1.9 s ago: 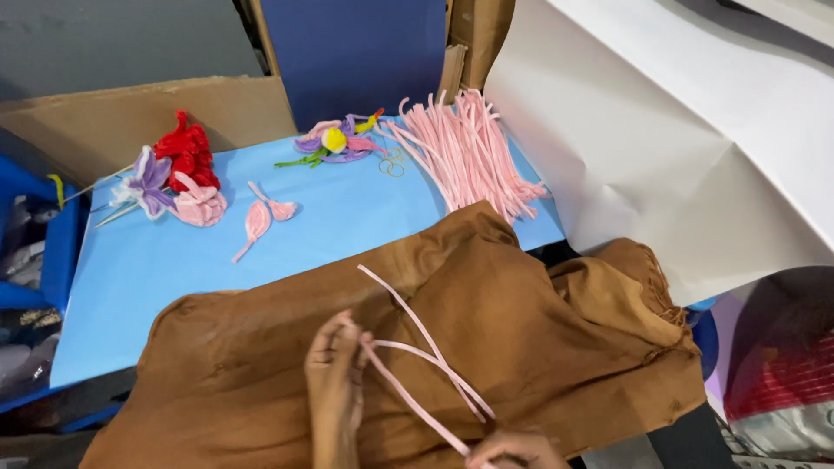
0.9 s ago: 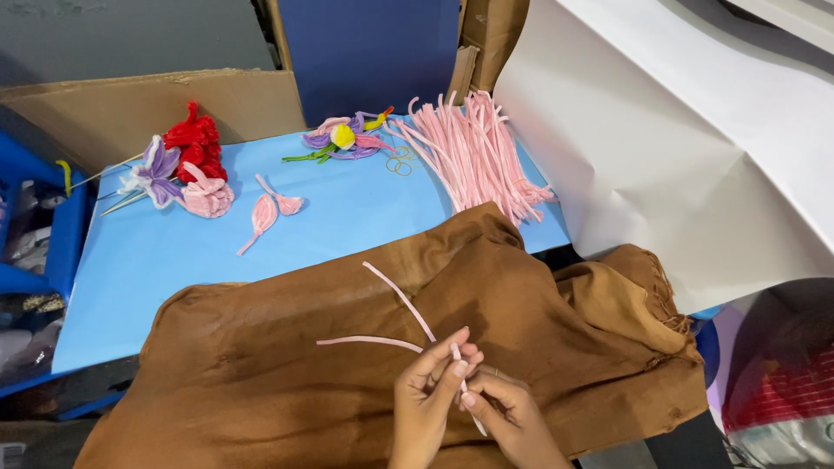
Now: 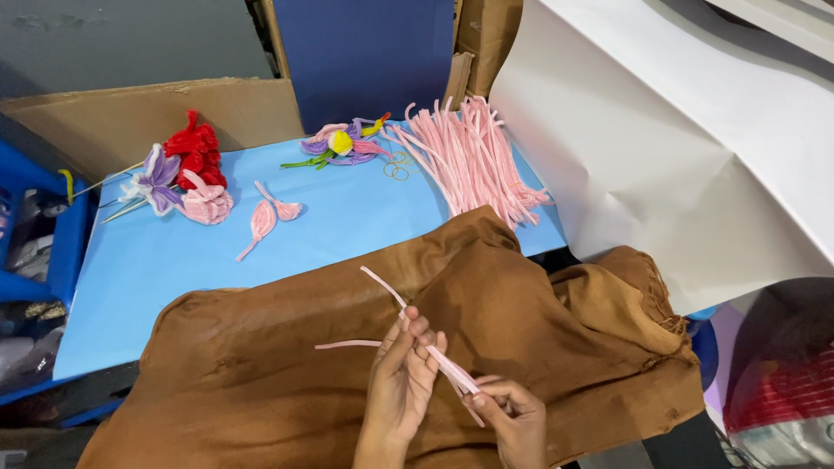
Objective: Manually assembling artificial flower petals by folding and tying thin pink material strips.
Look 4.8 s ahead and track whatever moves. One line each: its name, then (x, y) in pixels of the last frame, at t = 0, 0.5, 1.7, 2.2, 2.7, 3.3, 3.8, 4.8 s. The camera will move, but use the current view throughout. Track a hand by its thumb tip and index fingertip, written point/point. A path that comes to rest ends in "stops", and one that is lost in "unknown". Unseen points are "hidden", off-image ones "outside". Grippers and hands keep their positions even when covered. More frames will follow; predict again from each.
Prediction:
pink pipe cleaner: (444, 363) (446, 364) (443, 384) (436, 373) (441, 362) (446, 360) (461, 356) (467, 375)
left hand: (410, 327)/(414, 312) (410, 328)/(418, 321) (418, 336)/(424, 317) (427, 344)/(434, 320) (431, 346)/(445, 327) (447, 358)/(458, 336) (461, 358)/(467, 330) (477, 377)/(457, 326)
right hand: (472, 395)/(474, 396) (474, 390)/(486, 374) (461, 411)/(444, 401) (450, 427)/(434, 405) (441, 394)/(451, 389) (444, 370)/(446, 373) (486, 361)/(469, 350) (463, 398)/(459, 412)

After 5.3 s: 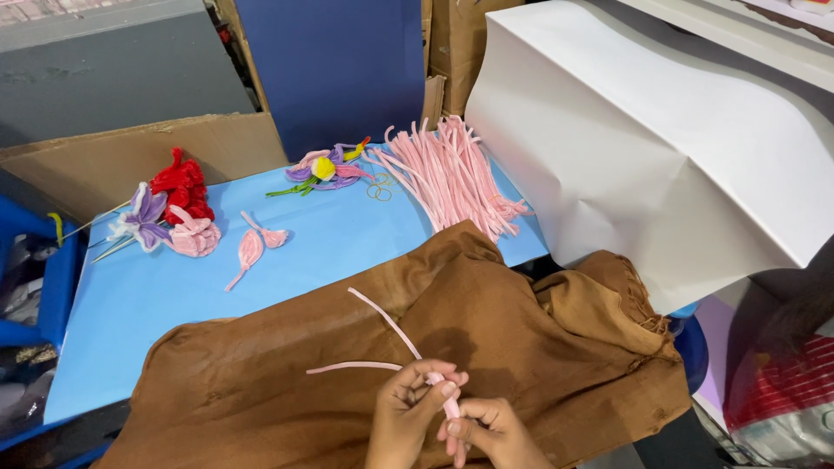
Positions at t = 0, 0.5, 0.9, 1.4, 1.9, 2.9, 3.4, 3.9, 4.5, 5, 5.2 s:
pink pipe cleaner: (448, 401) (442, 404) (440, 404) (448, 387) (433, 400) (393, 402) (358, 375) (419, 382) (425, 380) (415, 392) (423, 388)
pink pipe cleaner: (386, 366) (386, 366) (386, 366) (386, 366) (386, 366) (400, 397) (510, 382) (444, 431) (442, 414) (445, 424) (458, 413)
left hand: (451, 384)/(453, 374) (444, 387)/(451, 358) (443, 383)/(449, 351) (453, 399)/(463, 386) (437, 402)/(448, 387) (388, 380)/(402, 367) (358, 369)/(365, 351) (397, 367)/(432, 360) (419, 384)/(447, 376) (426, 385)/(434, 377) (427, 374)/(442, 362)
right hand: (444, 423)/(441, 439) (439, 427)/(435, 443) (437, 427)/(439, 449) (447, 417)/(442, 431) (432, 428)/(430, 446) (456, 468)/(454, 466) (610, 443)/(571, 420) (461, 452)/(454, 447) (447, 432)/(450, 453) unknown

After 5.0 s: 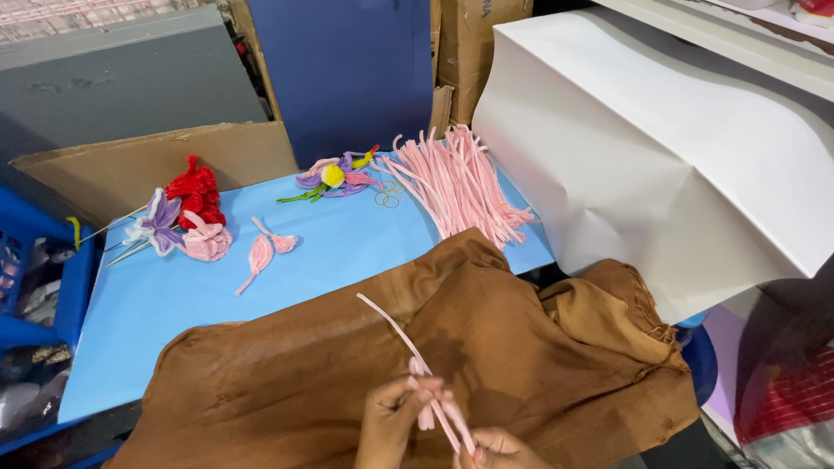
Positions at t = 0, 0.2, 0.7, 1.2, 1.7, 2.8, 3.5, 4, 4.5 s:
pink pipe cleaner: (422, 397) (430, 394) (440, 395) (440, 392) (391, 376) (390, 393) (360, 392) (375, 387) (426, 392)
pink pipe cleaner: (452, 427) (465, 418) (461, 417) (463, 426) (433, 396) (439, 396) (409, 406) (408, 420) (442, 407)
left hand: (433, 391)/(441, 383) (434, 380)/(449, 368) (442, 383)/(462, 375) (444, 380)/(462, 376) (384, 359)/(402, 361) (384, 383)/(405, 384) (360, 382)/(376, 376) (373, 369)/(390, 363) (425, 368)/(442, 365)

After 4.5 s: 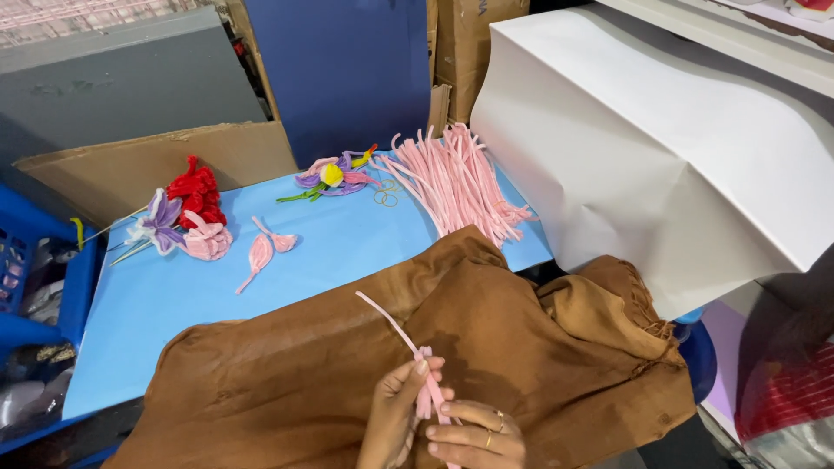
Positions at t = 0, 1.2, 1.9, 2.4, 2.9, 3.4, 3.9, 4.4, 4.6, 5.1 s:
pink pipe cleaner: (424, 390) (433, 365) (449, 365) (446, 372) (442, 357) (450, 364) (447, 368) (458, 365) (454, 365) (453, 370)
pink pipe cleaner: (439, 404) (447, 382) (456, 381) (454, 386) (450, 378) (447, 385) (476, 360) (468, 366) stops
left hand: (423, 366)/(440, 363) (444, 380)/(459, 368) (452, 391)/(448, 368) (445, 392)/(442, 375) (465, 387)/(468, 360) (458, 382)/(473, 382) (455, 375)/(466, 345) (464, 382)/(484, 374) (466, 381)/(478, 365) (461, 387)/(474, 379)
right hand: (443, 456)/(428, 448) (444, 397)/(448, 399) (470, 390)/(466, 386) (465, 392)/(462, 385) (459, 393)/(456, 404) (452, 407)/(453, 410) (467, 387)/(467, 404) (467, 389)/(469, 399) (468, 388)/(470, 405) (466, 392)/(470, 406)

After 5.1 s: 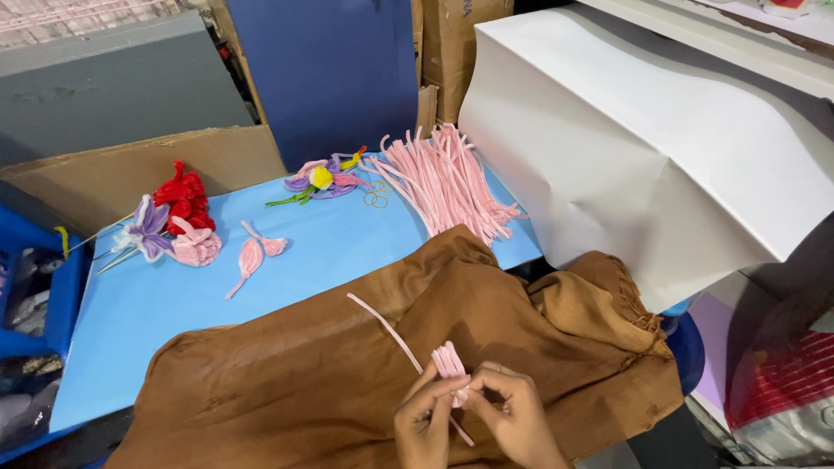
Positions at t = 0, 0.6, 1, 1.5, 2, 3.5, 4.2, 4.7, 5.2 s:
pink pipe cleaner: (444, 369) (442, 380) (450, 390) (440, 394) (432, 405) (431, 378) (374, 373) (361, 346) (405, 358)
pink pipe cleaner: (456, 367) (453, 384) (460, 394) (450, 397) (449, 406) (444, 376) (382, 371) (369, 343) (414, 355)
pink pipe cleaner: (414, 362) (414, 362) (414, 362) (414, 362) (414, 362) (414, 362) (409, 363) (393, 402) (415, 430)
left hand: (453, 386)/(466, 377) (456, 389)/(465, 371) (458, 400)/(477, 394) (451, 407)/(464, 405) (455, 419)/(429, 387) (451, 412)/(471, 404) (389, 384)/(399, 373) (361, 352)/(377, 341) (414, 378)/(436, 367)
right hand: (458, 390)/(462, 404) (453, 407)/(453, 419) (452, 423)/(446, 446) (449, 423)/(438, 454) (446, 416)/(430, 410) (445, 402)/(432, 407) (427, 410)/(432, 383) (436, 447)/(431, 451) (441, 406)/(436, 416)

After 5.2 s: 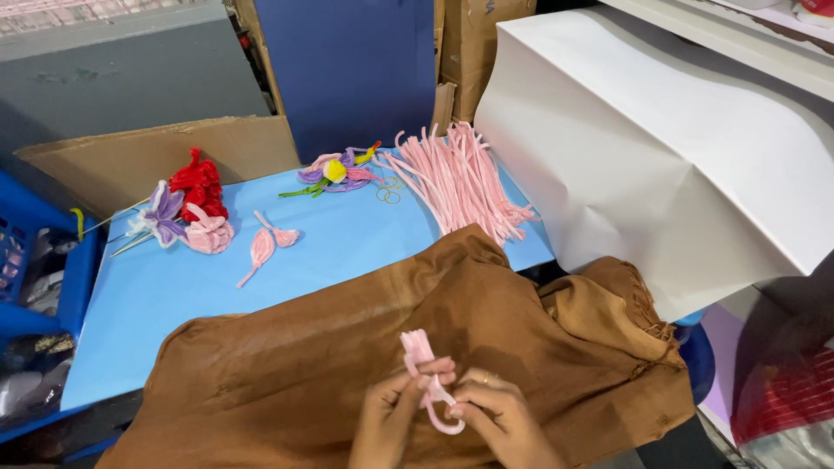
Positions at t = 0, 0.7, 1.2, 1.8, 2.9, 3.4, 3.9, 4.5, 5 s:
pink pipe cleaner: (416, 354) (424, 357) (396, 328) (397, 328) (391, 340) (391, 330) (369, 320) (376, 342) (405, 367)
pink pipe cleaner: (425, 352) (435, 356) (404, 326) (406, 325) (401, 338) (400, 327) (376, 316) (384, 338) (416, 366)
pink pipe cleaner: (443, 427) (445, 440) (420, 385) (420, 379) (421, 388) (419, 377) (454, 380) (526, 370) (524, 381)
left hand: (425, 375)/(447, 365) (438, 381)/(459, 371) (394, 339)/(418, 345) (396, 343)/(421, 354) (395, 363)/(422, 374) (398, 348)/(424, 343) (379, 326)/(401, 321) (400, 360)/(404, 339) (425, 393)/(437, 387)
right hand: (451, 404)/(446, 414) (446, 411)/(458, 430) (442, 419)/(429, 422) (449, 406)/(445, 398) (449, 410)/(450, 420) (438, 402)/(434, 412) (463, 373)/(452, 376) (501, 364)/(503, 356) (522, 378)/(524, 374)

